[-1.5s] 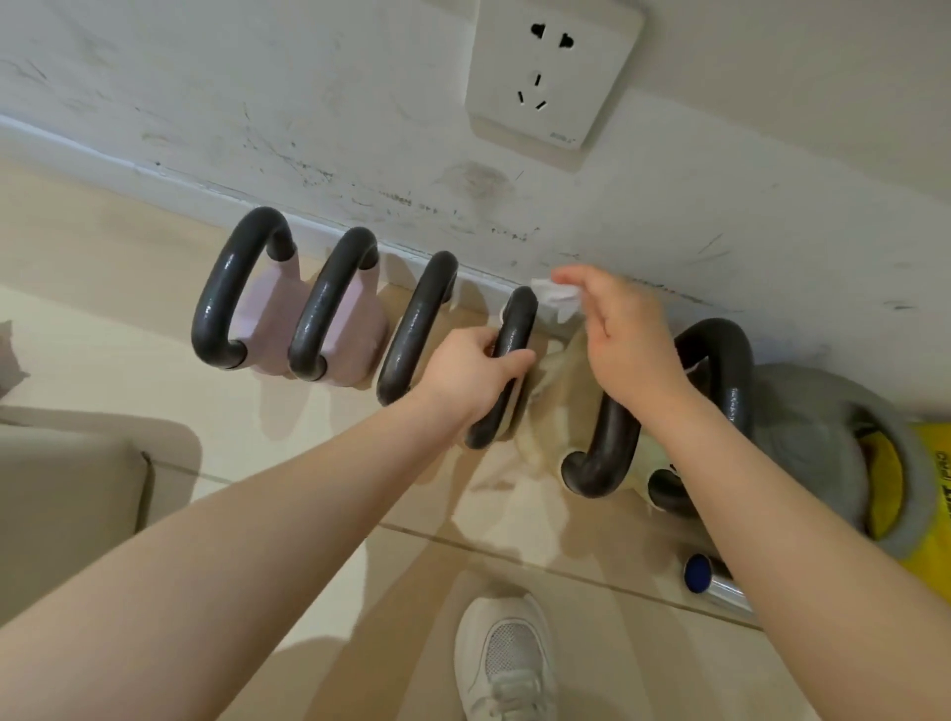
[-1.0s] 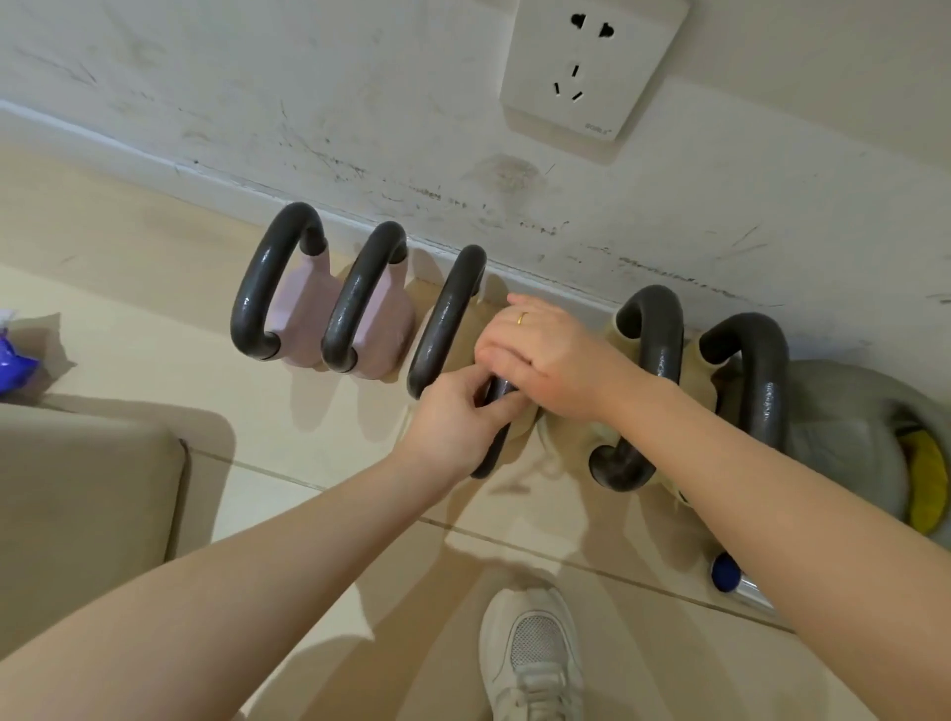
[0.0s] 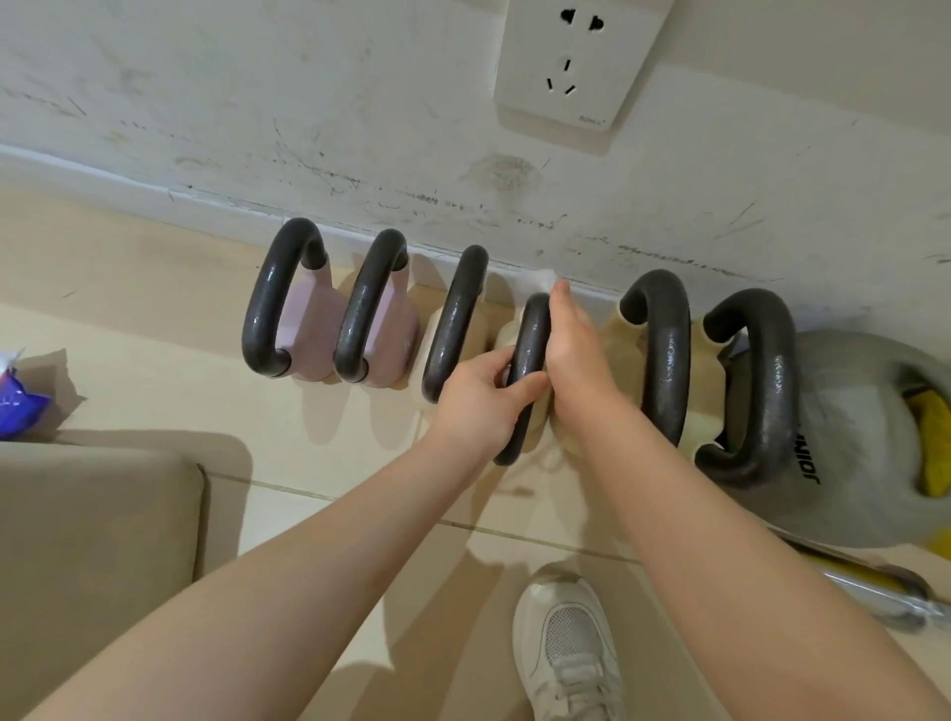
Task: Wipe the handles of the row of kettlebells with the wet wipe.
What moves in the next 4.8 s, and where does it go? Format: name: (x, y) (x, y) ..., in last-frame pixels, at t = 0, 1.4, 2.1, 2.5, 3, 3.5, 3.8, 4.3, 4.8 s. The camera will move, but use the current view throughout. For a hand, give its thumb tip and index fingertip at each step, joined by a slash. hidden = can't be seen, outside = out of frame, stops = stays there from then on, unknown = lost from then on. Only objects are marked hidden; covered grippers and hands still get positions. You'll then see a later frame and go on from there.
white wet wipe: (538, 282) (585, 312) (523, 354) (520, 365) (574, 386) (561, 380) (553, 376) (540, 370) (708, 376)
small cream kettlebell with black handle: (525, 384) (550, 355) (542, 350) stops
left hand: (545, 375)/(539, 383) (538, 402)/(550, 382) (491, 436)/(500, 370) (500, 471)/(502, 400) (501, 484)/(530, 408) (466, 450)/(475, 390) (464, 400)/(474, 394) (516, 427)/(553, 433) (579, 421)/(611, 429)
right hand: (559, 280)/(536, 285) (601, 296)/(553, 301) (521, 371)/(541, 347) (525, 376)/(545, 325) (533, 401)/(523, 380) (518, 440)/(517, 398) (519, 431)/(517, 399) (496, 381)/(521, 345) (731, 354)/(687, 356)

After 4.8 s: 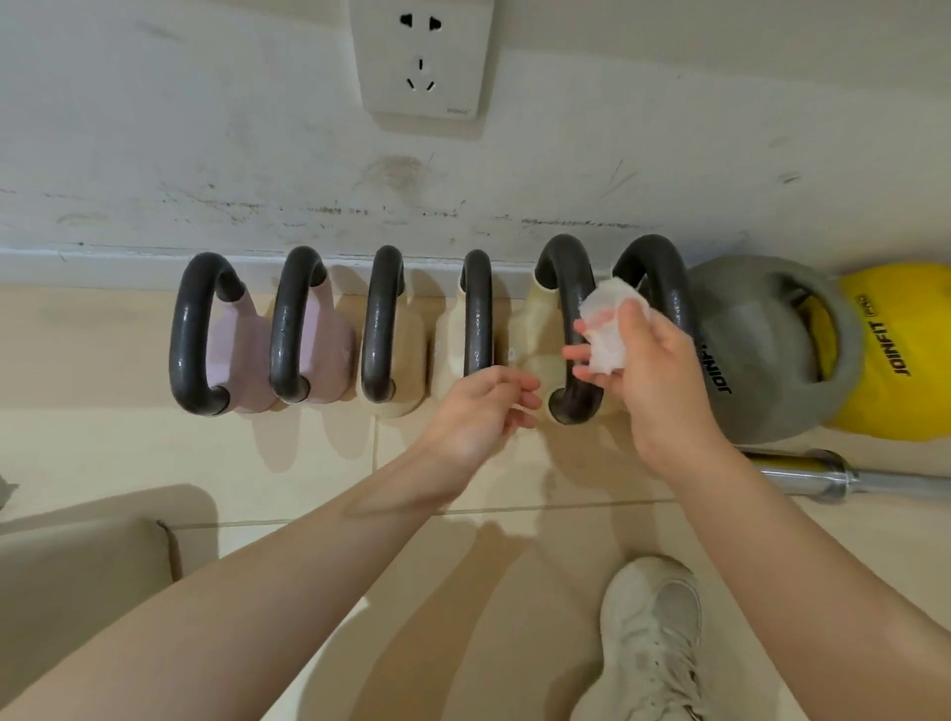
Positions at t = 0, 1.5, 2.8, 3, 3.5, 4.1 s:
white wet wipe: (608, 320) (553, 249) (557, 296) (560, 292) (569, 281) (579, 268)
large cream kettlebell with black handle: (559, 333) (564, 356) (567, 349) (561, 335) stops
left hand: (512, 387)/(541, 387) (588, 336)/(585, 317) (595, 302)/(569, 311) (549, 368)/(534, 332) (520, 397)/(532, 368) (549, 369)/(570, 308)
right hand: (622, 296)/(587, 306) (573, 242)/(546, 239) (520, 267)/(569, 301) (508, 331)/(569, 345) (551, 390)/(558, 371) (586, 283)/(588, 258)

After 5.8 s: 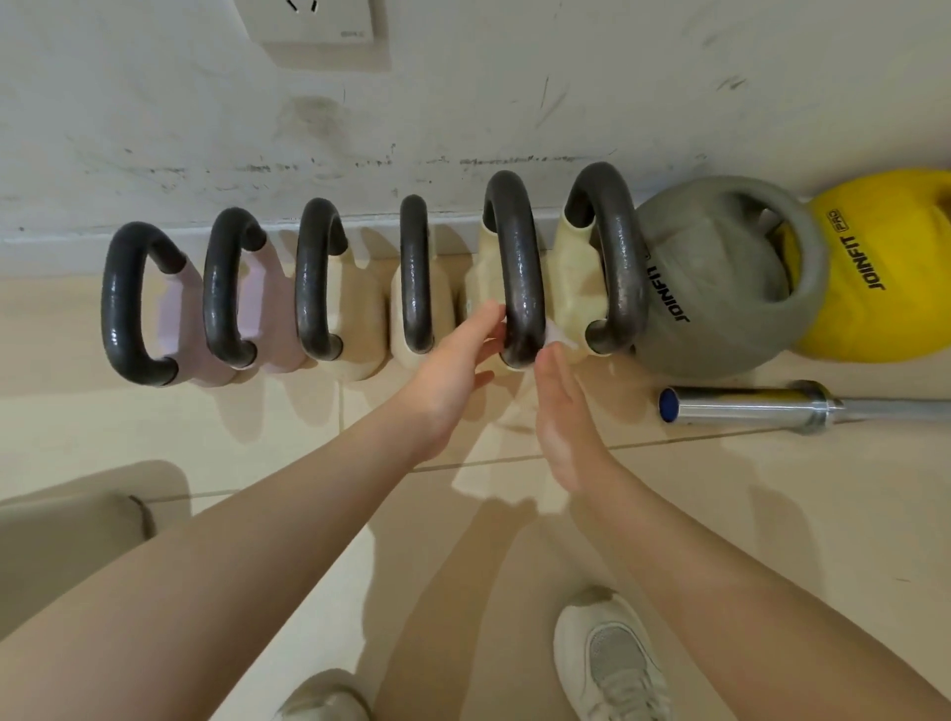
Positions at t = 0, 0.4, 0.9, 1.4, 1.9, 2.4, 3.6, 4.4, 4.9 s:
white wet wipe: (556, 333) (554, 321) (552, 305) (550, 290) (562, 280) (567, 347) (673, 324) (682, 207) (620, 201)
large cream kettlebell with black handle: (597, 266) (597, 266) (597, 266) (597, 266) (597, 266) (597, 266) (597, 266) (600, 274) (602, 297)
left hand: (498, 304)/(535, 320) (447, 321)/(481, 342) (425, 344)/(468, 351) (472, 309)/(503, 299) (474, 313)/(491, 294) (474, 313)/(495, 304) (585, 308)/(594, 298) (642, 259)/(625, 257) (639, 307)/(631, 304)
right hand: (536, 346)/(509, 338) (481, 353)/(505, 304) (517, 372)/(511, 343) (520, 299)/(505, 302) (560, 290)/(536, 328) (532, 353)/(537, 369) (687, 313)/(683, 342) (676, 221)/(648, 219) (624, 248)/(629, 200)

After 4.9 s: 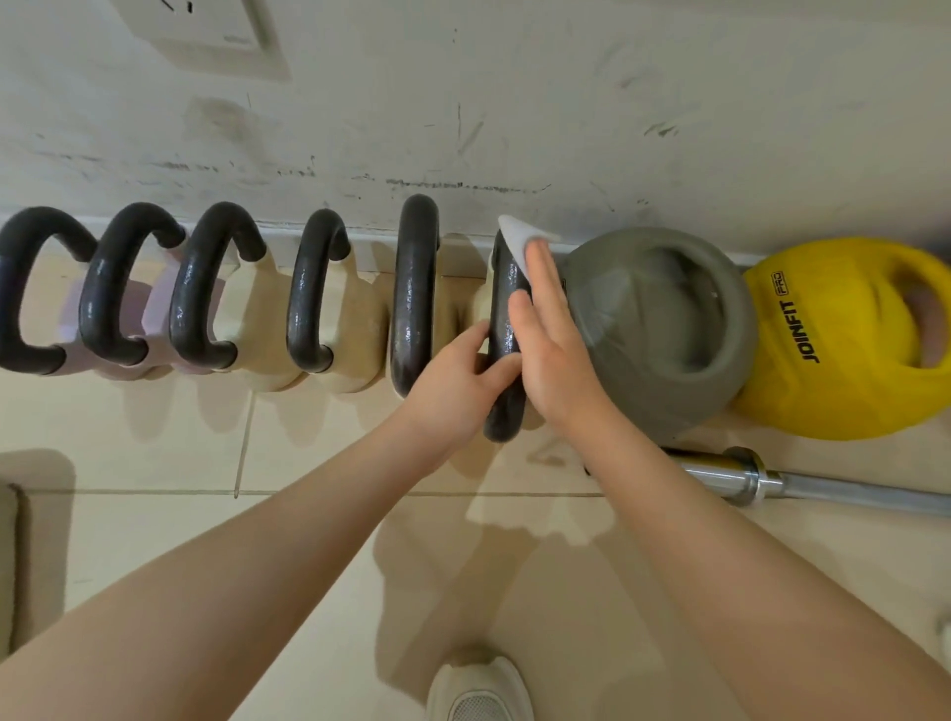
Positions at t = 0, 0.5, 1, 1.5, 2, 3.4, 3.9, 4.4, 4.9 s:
white wet wipe: (519, 238) (475, 272) (507, 244) (536, 219) (552, 254) (557, 280) (533, 334) (515, 375) (518, 341)
large cream kettlebell with black handle: (505, 336) (502, 341) (501, 339) (506, 322) (520, 304) stops
left hand: (527, 352)/(527, 347) (512, 358)/(513, 340) (509, 352)/(501, 331) (514, 341)/(519, 323) (534, 296)/(535, 281) (525, 329)/(518, 260) (485, 319)/(475, 273) (471, 281)/(490, 298) (473, 315)/(507, 336)
right hand: (515, 288)/(533, 237) (468, 218)/(481, 264) (437, 296)/(483, 321) (548, 217)/(521, 234) (540, 275)/(524, 262) (524, 328)/(535, 286) (462, 291)/(500, 313) (521, 416)/(525, 393) (494, 400)/(492, 343)

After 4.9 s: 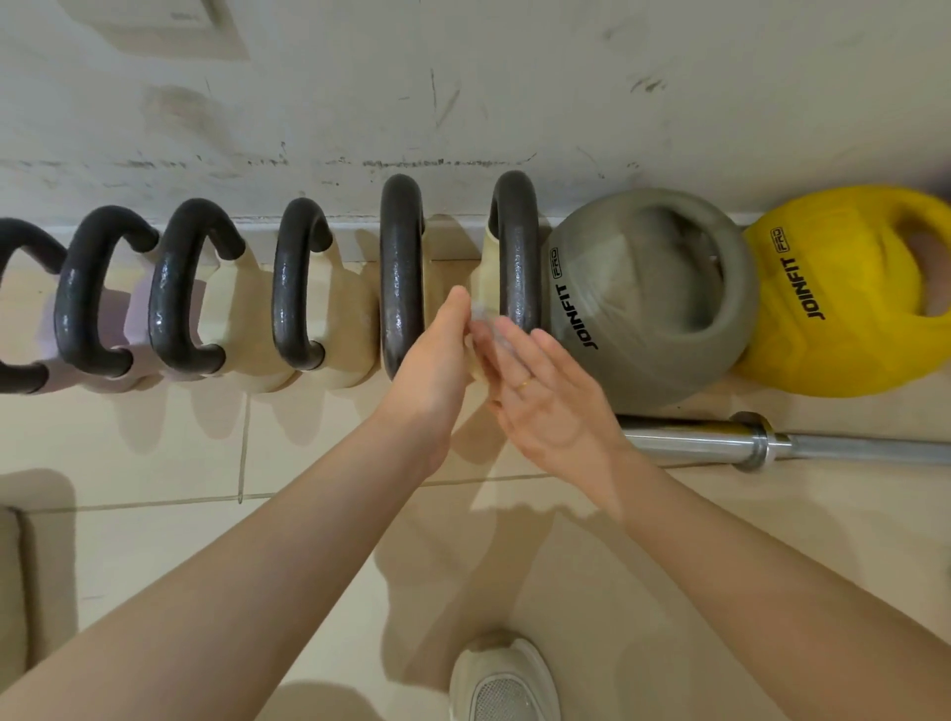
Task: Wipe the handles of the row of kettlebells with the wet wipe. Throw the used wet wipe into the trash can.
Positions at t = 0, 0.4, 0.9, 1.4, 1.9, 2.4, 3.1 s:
white wet wipe: (513, 322) (513, 282) (505, 226) (493, 292) (632, 392) outside hidden
left hand: (465, 298)/(501, 318) (485, 284)/(521, 294) (492, 282)/(538, 292) (516, 301)/(502, 267) (581, 327)/(609, 300) outside unknown
right hand: (493, 384)/(487, 326) (506, 325)/(517, 263) (507, 249)/(515, 199) (537, 273)/(491, 285) (629, 395)/(628, 382) outside unknown

